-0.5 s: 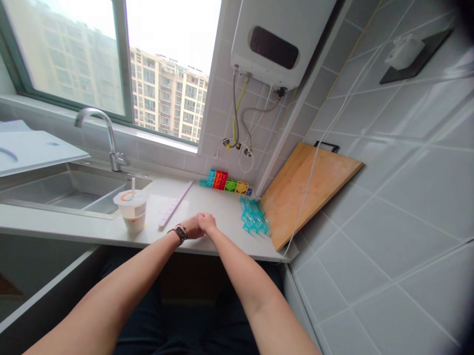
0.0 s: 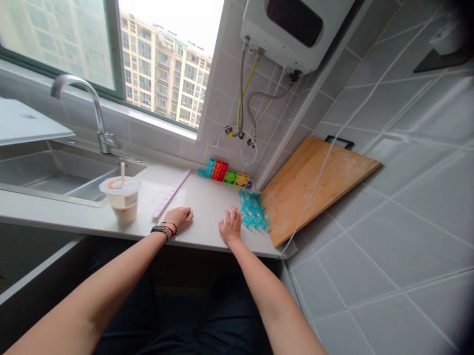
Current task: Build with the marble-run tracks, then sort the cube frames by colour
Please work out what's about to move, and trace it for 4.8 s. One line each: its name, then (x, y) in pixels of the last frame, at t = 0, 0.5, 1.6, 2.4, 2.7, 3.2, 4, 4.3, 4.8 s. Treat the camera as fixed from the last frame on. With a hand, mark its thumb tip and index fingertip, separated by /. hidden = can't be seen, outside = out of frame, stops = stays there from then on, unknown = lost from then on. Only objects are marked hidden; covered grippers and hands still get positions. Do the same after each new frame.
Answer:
curved teal track: hidden hidden (189, 224) (191, 216) (199, 195) (202, 185) stops
curved teal track: hidden hidden (198, 209) (219, 219) (219, 218) (223, 215) (210, 200) (199, 191) (200, 190)
right hand: (223, 221)/(226, 212) (238, 215)/(242, 211) (200, 221)/(200, 216) (219, 225)/(218, 221) (219, 226)/(216, 221) (218, 225)/(217, 218) (211, 206)/(209, 202) (202, 196)/(201, 193) (213, 191)/(211, 191)

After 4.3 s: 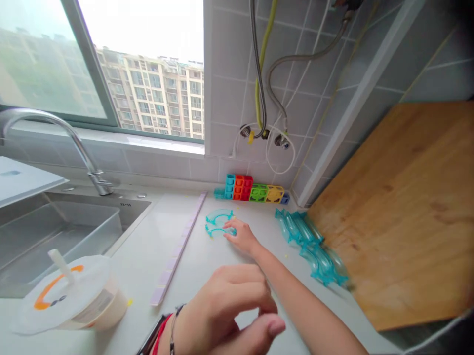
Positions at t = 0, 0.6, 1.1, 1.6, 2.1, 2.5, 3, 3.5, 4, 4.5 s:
straight teal track: hidden hidden (287, 220) (276, 219) (236, 236) (233, 240) (214, 248) (212, 259) (203, 256) (206, 259)
straight teal track: hidden hidden (290, 221) (279, 220) (241, 238) (242, 244) (259, 220) (259, 223) (241, 238) (234, 248)
right hand: (226, 235)/(223, 231) (239, 224)/(236, 223) (283, 227)/(285, 221) (285, 224)/(282, 216) (245, 246)/(245, 232) (244, 253)/(239, 238) (260, 227)/(265, 218) (260, 229)/(262, 228) (244, 250)/(245, 247) (230, 266)/(232, 258)

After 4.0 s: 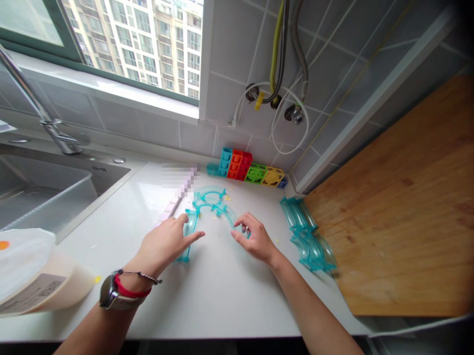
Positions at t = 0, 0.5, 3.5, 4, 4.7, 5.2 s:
straight teal track: (233, 221) (224, 232) (220, 245) stops
straight teal track: hidden hidden (284, 208) (242, 230) (252, 207) (243, 213)
straight teal track: hidden hidden (281, 205) (228, 210) (202, 216) (208, 213)
left hand: (204, 230)/(188, 224) (211, 224)/(211, 221) unknown
right hand: (234, 232)/(236, 229) (217, 247)/(220, 239) (279, 214)/(277, 199) (244, 225)/(240, 208) (248, 218)/(248, 209) (242, 219)/(243, 211)

